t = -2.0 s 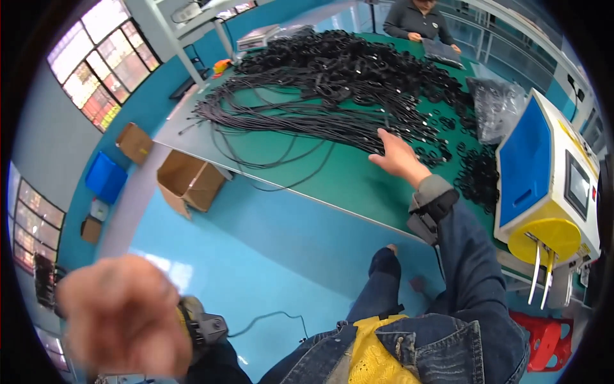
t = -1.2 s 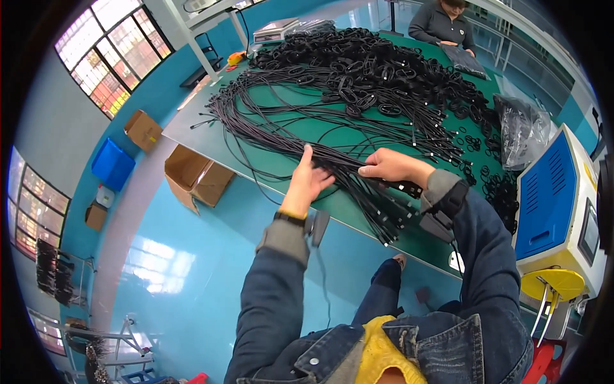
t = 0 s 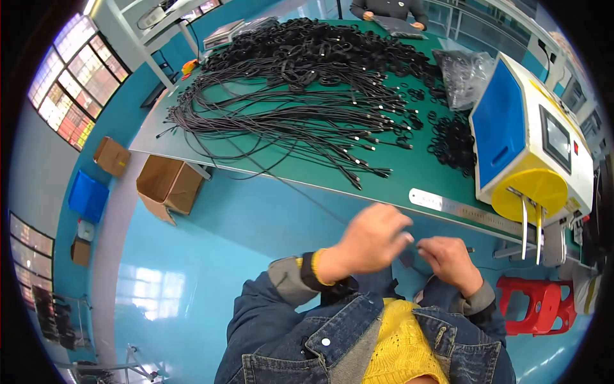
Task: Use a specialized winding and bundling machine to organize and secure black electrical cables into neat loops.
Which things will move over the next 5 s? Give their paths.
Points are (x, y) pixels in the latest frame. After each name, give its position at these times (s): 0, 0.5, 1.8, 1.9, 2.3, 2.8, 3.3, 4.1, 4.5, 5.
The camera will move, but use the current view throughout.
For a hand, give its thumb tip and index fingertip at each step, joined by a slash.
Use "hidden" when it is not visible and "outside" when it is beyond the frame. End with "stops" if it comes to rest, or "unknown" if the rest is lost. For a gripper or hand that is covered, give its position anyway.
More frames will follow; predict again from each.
black cable: (338, 218) (490, 252) (550, 216) (551, 216) (550, 221) (555, 230) (547, 228) (550, 237) (501, 269) (452, 271)
left hand: (409, 233)/(402, 227) (530, 256)/(536, 250) (539, 220)/(545, 212) (538, 221)/(544, 212) (531, 228)/(537, 219) (549, 236)/(553, 226) (543, 228)/(554, 202) (548, 245)/(548, 235) (504, 270)/(506, 260) (473, 266)/(460, 275)
right hand: (426, 250)/(424, 243) (551, 272)/(558, 265) (504, 278)/(500, 281) (504, 278)/(500, 281) (501, 279)/(497, 282) (539, 251)/(538, 250) (541, 238)/(561, 207) (544, 243)/(554, 235) (502, 265)/(506, 258) (461, 264)/(467, 259)

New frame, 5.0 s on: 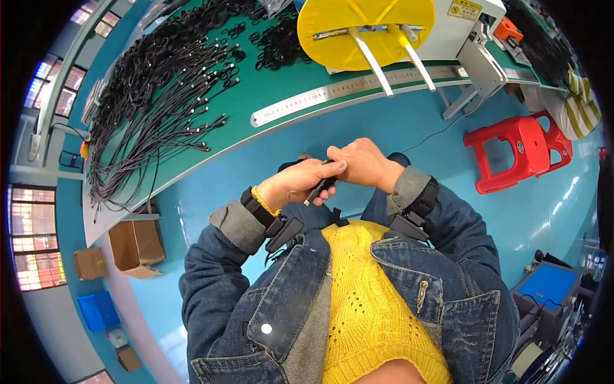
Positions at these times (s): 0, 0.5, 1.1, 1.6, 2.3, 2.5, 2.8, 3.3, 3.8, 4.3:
black cable: (324, 184) (319, 190) (318, 183) (310, 182) (274, 182) (255, 185) (223, 186) (176, 172) (176, 161) (236, 158)
black rubber band: hidden hidden hidden hidden hidden hidden hidden (212, 73) (192, 158) (279, 174)
left hand: (344, 164)/(340, 182) (335, 169)/(329, 189) (330, 185)/(330, 198) (318, 197)/(322, 199) (283, 192)/(281, 189) (273, 196)/(276, 191) (231, 195)/(235, 187) (186, 172)/(187, 164) (192, 161)/(190, 152) (253, 158)/(253, 153)
right hand: (336, 168)/(340, 158) (326, 172)/(323, 164) (325, 180)/(324, 179) (316, 180)/(317, 179) (280, 180)/(282, 174) (260, 181)/(261, 175) (223, 178)/(221, 175) (218, 74)/(217, 73) (190, 149)/(198, 153) (283, 167)/(285, 172)

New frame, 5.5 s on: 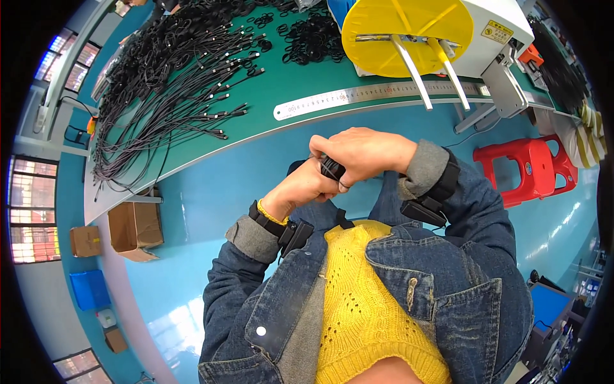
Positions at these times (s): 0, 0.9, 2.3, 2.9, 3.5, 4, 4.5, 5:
black cable: (331, 169) (325, 169) (321, 173) (312, 213) hidden hidden hidden hidden
black cable: hidden hidden hidden hidden (183, 142) (171, 164) (427, 54) (426, 33)
black rubber band: (334, 175) (325, 165) hidden hidden hidden hidden hidden hidden
left hand: (343, 189)/(343, 177) (312, 153)/(341, 157) (336, 192)/(333, 179) (317, 228)/(305, 235) (186, 140)/(181, 135) (245, 151)/(247, 142) (418, 62)/(420, 54) (416, 43)/(417, 33)
right hand: (343, 183)/(321, 155) (329, 149)/(329, 144) (324, 173)/(323, 158) (307, 194)/(317, 185) (342, 193)/(349, 189) (382, 163)/(384, 139) (490, 96)/(495, 82) (461, 51)/(466, 59)

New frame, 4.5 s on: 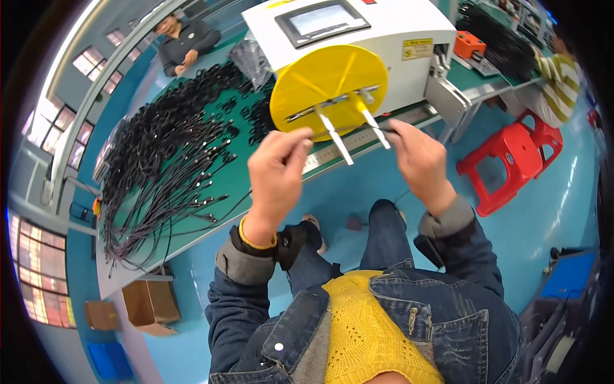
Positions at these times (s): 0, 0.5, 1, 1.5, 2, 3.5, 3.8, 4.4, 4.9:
black cable: (321, 134) (331, 105) (339, 116) (355, 124) (367, 103) (371, 117) (364, 119) (381, 111) (385, 115)
left hand: (311, 147)/(313, 140) (318, 123)/(317, 114) (317, 140)/(314, 128) (333, 154)/(332, 139) (390, 129)/(392, 115) (410, 166)/(414, 151) (419, 156)/(425, 135) (386, 124)/(375, 90) (385, 133)/(365, 100)
right hand: (396, 138)/(394, 124) (370, 103)/(379, 107) (388, 181)/(394, 185) (386, 191)/(390, 195) (385, 133)/(389, 136) (384, 155)/(386, 144) (394, 151)/(391, 151) (397, 131)/(398, 98) (384, 133)/(384, 94)

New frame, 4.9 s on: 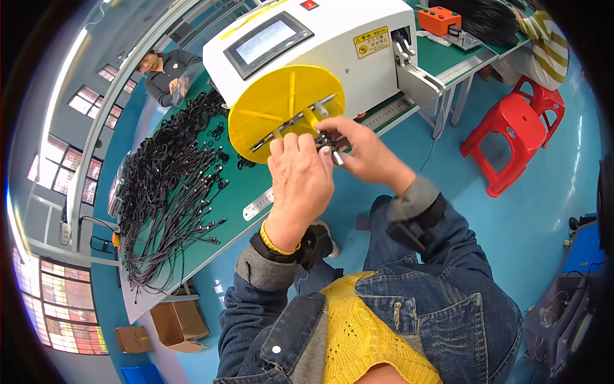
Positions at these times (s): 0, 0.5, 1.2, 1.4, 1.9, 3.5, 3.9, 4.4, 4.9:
black cable: (324, 140) (320, 148) (327, 152) (337, 166) (291, 243) (250, 269) (217, 259) (200, 229) (218, 198)
black rubber band: hidden hidden hidden hidden hidden hidden (220, 190) (219, 194) (233, 191)
left hand: (327, 159)/(300, 131) (322, 156)/(290, 141) (327, 162)/(315, 150) (337, 181)/(323, 175) (277, 224)/(293, 224) (254, 267)/(258, 254) (219, 252)/(223, 253) (204, 221)/(208, 224) (230, 196)/(226, 197)
right hand: (327, 158)/(320, 118) (322, 154)/(324, 127) (320, 161)/(329, 139) (328, 174)/(338, 153) (295, 231)/(294, 220) (257, 276)/(236, 259) (225, 197)/(222, 190) (219, 192)/(221, 192) (235, 189)/(238, 189)

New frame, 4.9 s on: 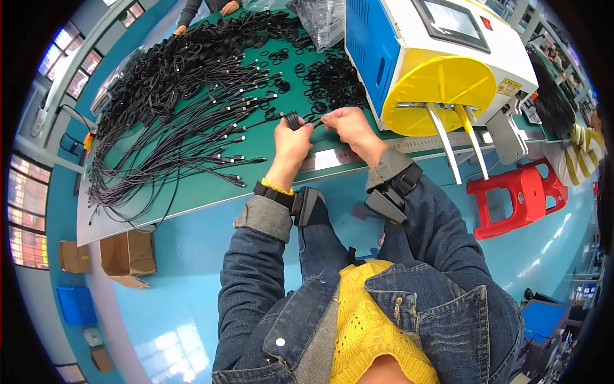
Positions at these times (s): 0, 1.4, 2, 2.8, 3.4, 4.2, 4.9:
black cable: (293, 121) (309, 129) (310, 161) (339, 214) (337, 220) (288, 200) (250, 185)
black rubber band: (318, 121) (352, 130) (343, 174) (349, 212) hidden hidden hidden
black rubber band: (311, 120) (341, 137) (339, 154) stops
left hand: (311, 125)/(304, 124) (320, 132)/(319, 127) (331, 167)/(328, 162) (345, 237)/(352, 226) (334, 227)/(350, 219) (352, 250)/(350, 250) (262, 204)/(256, 205)
right hand: (321, 119)/(321, 123) (353, 124)/(351, 128) (351, 169)/(339, 169) (355, 232)/(343, 214) (342, 214)/(342, 208) (333, 230)/(339, 226) (330, 237)/(342, 241)

